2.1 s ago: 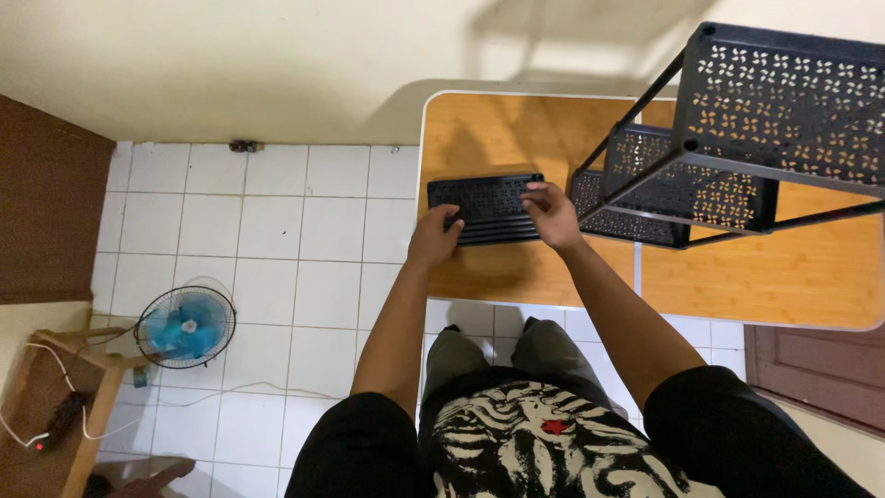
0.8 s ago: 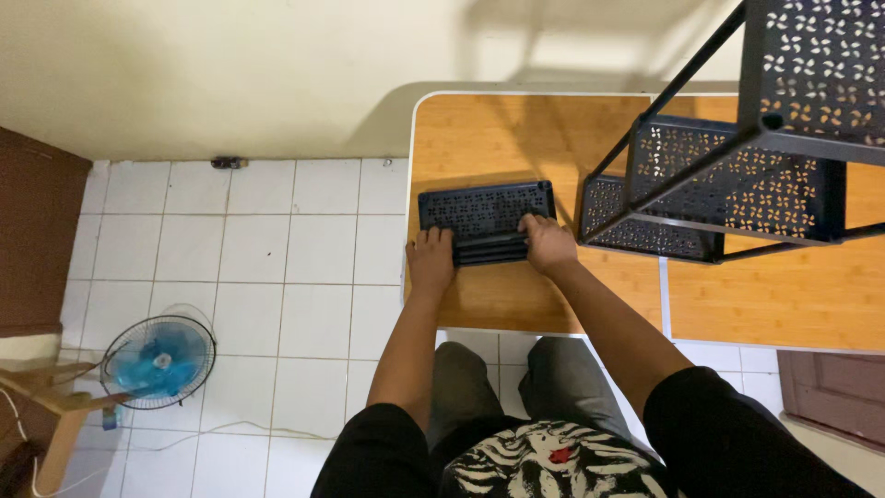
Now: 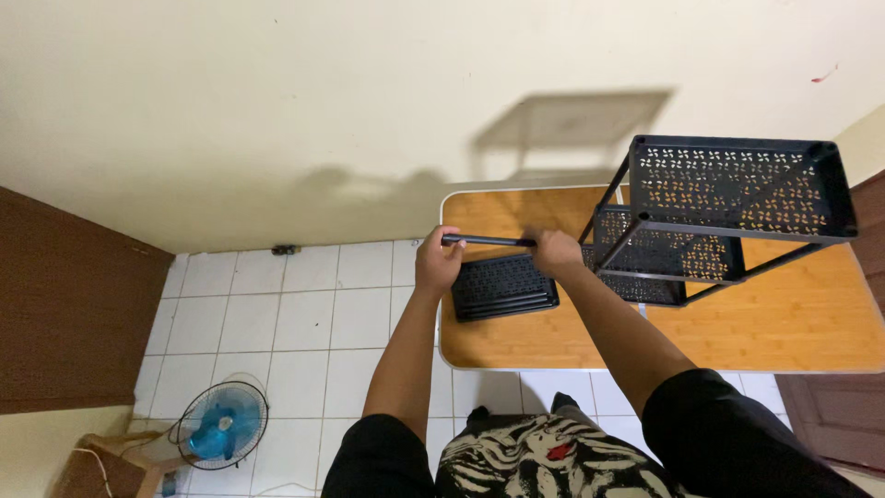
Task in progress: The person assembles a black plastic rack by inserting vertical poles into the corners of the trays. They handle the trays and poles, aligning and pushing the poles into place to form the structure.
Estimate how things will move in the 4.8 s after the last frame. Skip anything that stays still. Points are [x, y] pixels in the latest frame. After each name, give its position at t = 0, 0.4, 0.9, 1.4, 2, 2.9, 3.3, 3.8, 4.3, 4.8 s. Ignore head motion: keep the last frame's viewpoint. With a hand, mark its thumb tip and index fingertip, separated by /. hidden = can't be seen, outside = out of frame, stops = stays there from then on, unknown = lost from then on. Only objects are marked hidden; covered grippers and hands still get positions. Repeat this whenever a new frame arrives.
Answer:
black plastic pole: [492, 241] [489, 214] [500, 196] [520, 158] [523, 173] [587, 148] [585, 141] [573, 159] stops
left hand: [464, 242]/[455, 231] [464, 211]/[458, 201] [513, 207]/[511, 195] [537, 181]/[536, 166] [539, 185]/[535, 167] [587, 178]/[589, 165] [584, 174]/[586, 161] [613, 144]/[577, 164] [612, 140]/[572, 170] [608, 140]/[587, 166]
right hand: [531, 246]/[526, 238] [524, 231]/[524, 219] [525, 226]/[532, 213] [551, 207]/[548, 187] [578, 197]/[553, 182] [575, 203]/[574, 191] [574, 202]/[576, 190] [571, 209]/[572, 195] stops

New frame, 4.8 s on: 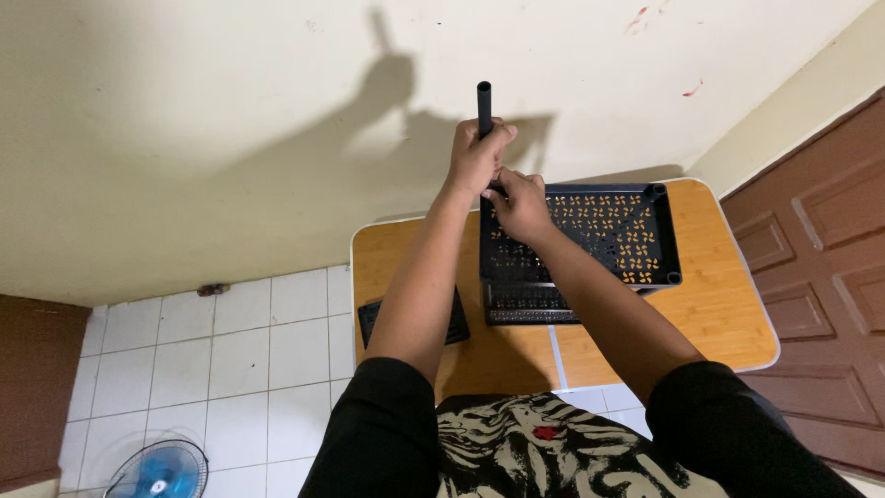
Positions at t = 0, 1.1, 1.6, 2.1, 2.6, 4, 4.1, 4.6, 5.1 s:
left hand: [513, 127]/[496, 150] [512, 118]/[492, 140] [513, 126]/[489, 142] [517, 113]/[489, 140] [502, 107]/[498, 132] [511, 118]/[495, 151] [511, 123]/[490, 153] [506, 138]/[493, 152] [508, 135]/[495, 150]

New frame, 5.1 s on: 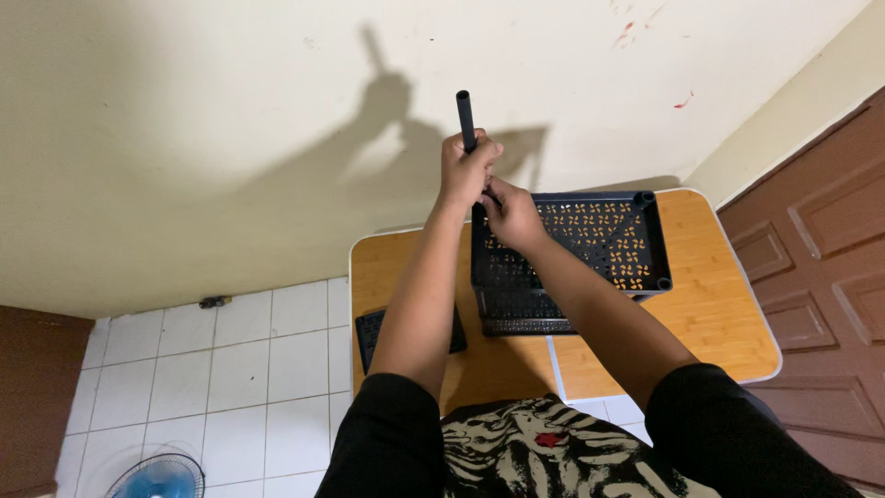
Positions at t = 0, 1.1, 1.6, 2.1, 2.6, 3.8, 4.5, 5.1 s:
left hand: [496, 146]/[484, 162] [489, 143]/[472, 165] [491, 147]/[484, 161] [491, 139]/[475, 142] [490, 149]/[471, 170] [482, 131]/[483, 139] [493, 134]/[474, 156] [491, 130]/[473, 155]

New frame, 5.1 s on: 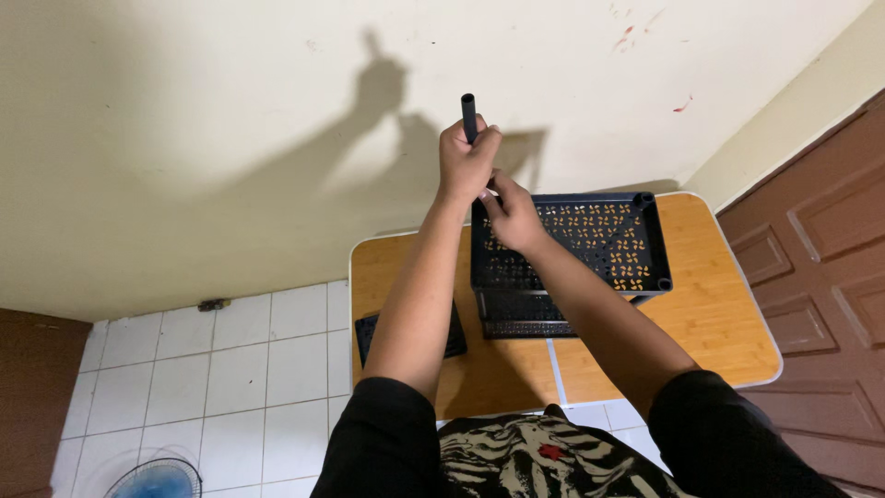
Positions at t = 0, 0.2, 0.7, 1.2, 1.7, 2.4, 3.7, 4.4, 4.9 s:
left hand: [494, 128]/[476, 153] [495, 128]/[476, 152] [500, 132]/[479, 154] [500, 133]/[482, 151] [512, 125]/[482, 148] [501, 117]/[490, 139] [488, 121]/[489, 121] [513, 126]/[495, 145] [511, 135]/[486, 159]
right hand: [479, 192]/[479, 177] [482, 198]/[478, 172] [481, 197]/[482, 185] [484, 192]/[483, 180] [483, 191]/[481, 183] [484, 193]/[479, 183] [490, 193]/[485, 186] [497, 195]/[488, 189] [487, 196]/[481, 184]

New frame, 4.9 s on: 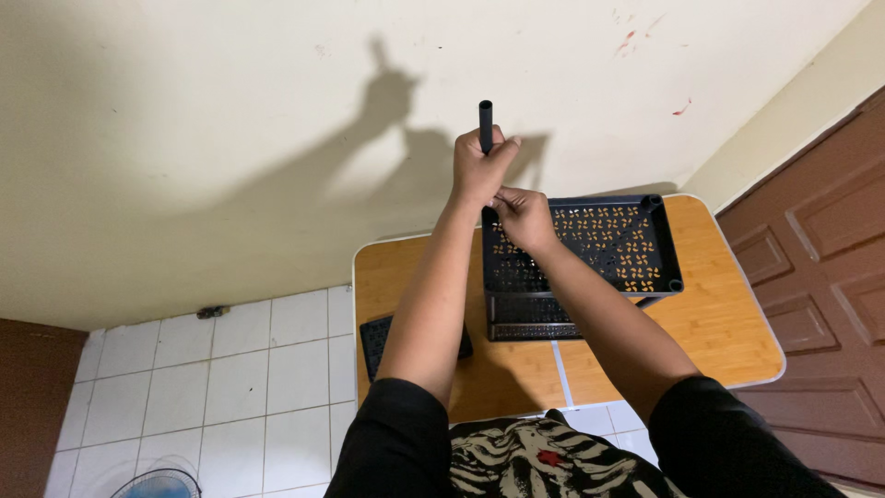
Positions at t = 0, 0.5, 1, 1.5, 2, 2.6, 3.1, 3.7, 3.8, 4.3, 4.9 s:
left hand: [516, 139]/[491, 163] [514, 143]/[503, 159] [508, 151]/[501, 163] [492, 134]/[500, 138] [496, 138]/[505, 150] [517, 137]/[494, 163] [523, 133]/[496, 165] [495, 137]/[500, 135] [498, 138]/[503, 141] [517, 136]/[499, 163] [510, 148]/[494, 166]
right hand: [492, 200]/[485, 188] [493, 198]/[489, 191] [494, 199]/[486, 187] [498, 199]/[489, 184] [502, 200]/[491, 187] [497, 200]/[492, 200] [495, 200]/[489, 193] [505, 197]/[502, 173] [503, 198]/[502, 167] [499, 201]/[492, 199] [490, 204]/[485, 188]

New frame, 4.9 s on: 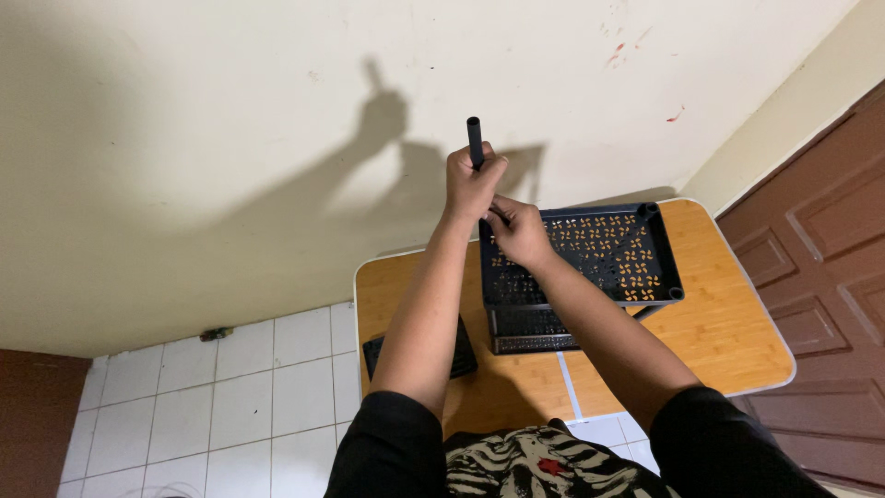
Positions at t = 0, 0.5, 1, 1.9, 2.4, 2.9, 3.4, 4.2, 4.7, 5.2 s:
black plastic pole: [478, 169] [481, 171] [482, 172] [478, 160] [485, 154] [486, 153] [488, 155] [519, 149] [560, 133] [560, 133]
left hand: [501, 160]/[486, 178] [507, 153]/[483, 177] [504, 163]/[485, 179] [506, 146]/[487, 172] [503, 157]/[487, 172] [508, 158]/[488, 170] [505, 153]/[488, 167] [507, 169]/[496, 149] [483, 177]/[464, 157] [431, 208]/[405, 195]
right hand: [485, 216]/[479, 200] [490, 214]/[484, 205] [488, 214]/[484, 204] [492, 217]/[491, 215] [495, 211]/[492, 210] [493, 210]/[490, 196] [491, 211]/[489, 195] [529, 170]/[521, 161] [533, 165]/[522, 164] [474, 176]/[466, 171]

